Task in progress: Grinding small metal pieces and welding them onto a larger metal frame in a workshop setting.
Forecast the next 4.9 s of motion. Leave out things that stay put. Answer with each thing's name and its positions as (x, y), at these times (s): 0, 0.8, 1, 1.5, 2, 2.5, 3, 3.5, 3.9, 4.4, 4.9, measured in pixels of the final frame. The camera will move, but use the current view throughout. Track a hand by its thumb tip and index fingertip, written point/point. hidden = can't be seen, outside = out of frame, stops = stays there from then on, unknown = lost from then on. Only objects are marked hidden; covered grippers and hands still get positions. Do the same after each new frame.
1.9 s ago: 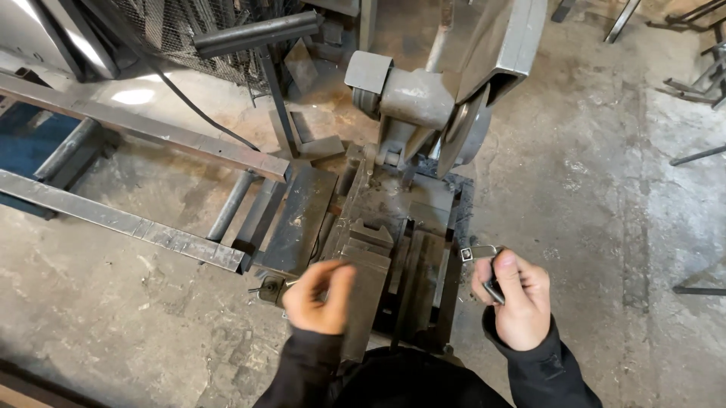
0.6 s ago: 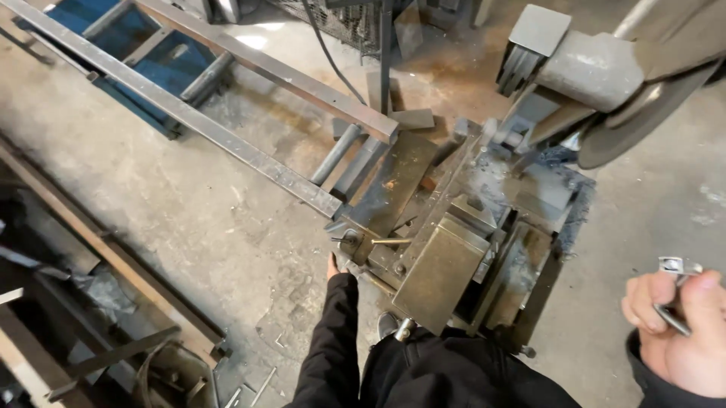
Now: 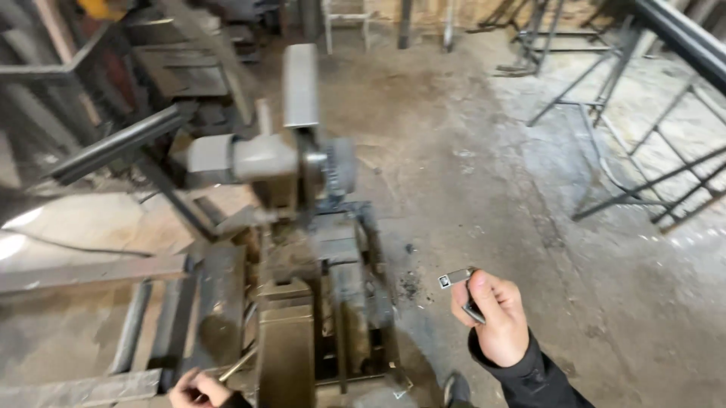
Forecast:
bent metal handle with square socket: (465, 286) outside outside outside outside outside hidden hidden hidden hidden hidden
right hand: (479, 274)/(461, 304) outside outside outside outside outside unknown

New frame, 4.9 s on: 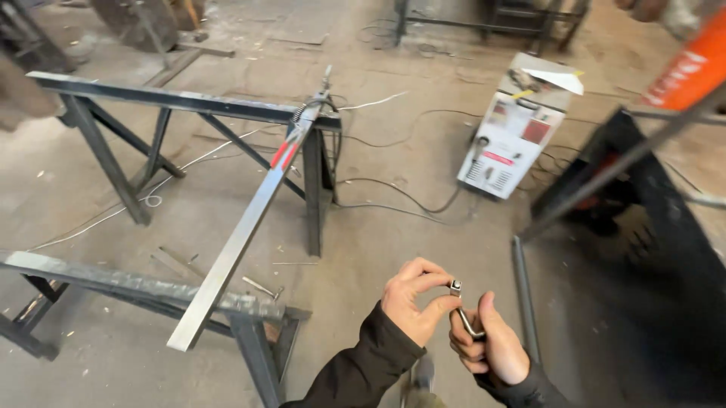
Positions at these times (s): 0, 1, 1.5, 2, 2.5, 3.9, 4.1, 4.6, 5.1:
bent metal handle with square socket: (462, 314) (326, 125) (277, 129) (270, 114) (273, 115) (257, 82) stops
small square metal plate: hidden hidden hidden (251, 170) (251, 170) (251, 170) (257, 186) (269, 146) (263, 178)
welding torch with blue grip: (296, 122) (296, 122) (296, 122) (296, 122) (296, 122) (296, 122) (296, 122) (296, 122) (227, 142)
metal locking clamp: (326, 84) (326, 84) (295, 145) (287, 129) (285, 125) (268, 72) stops
left hand: (453, 302)/(453, 289) (329, 182)/(325, 179) (292, 183)/(286, 187) (282, 173)/(275, 178) (283, 172)/(276, 178) (267, 200)/(249, 196) (273, 207)/(253, 200) (273, 154)/(269, 150) (277, 199)/(285, 197)
right hand: (494, 290)/(472, 341) (352, 181)/(346, 188) (321, 164)/(295, 163) (309, 156)/(306, 147) (308, 157)/(304, 150) (285, 99)/(275, 93) (293, 109)/(290, 105) (290, 166)/(288, 172) (246, 182)/(241, 177)

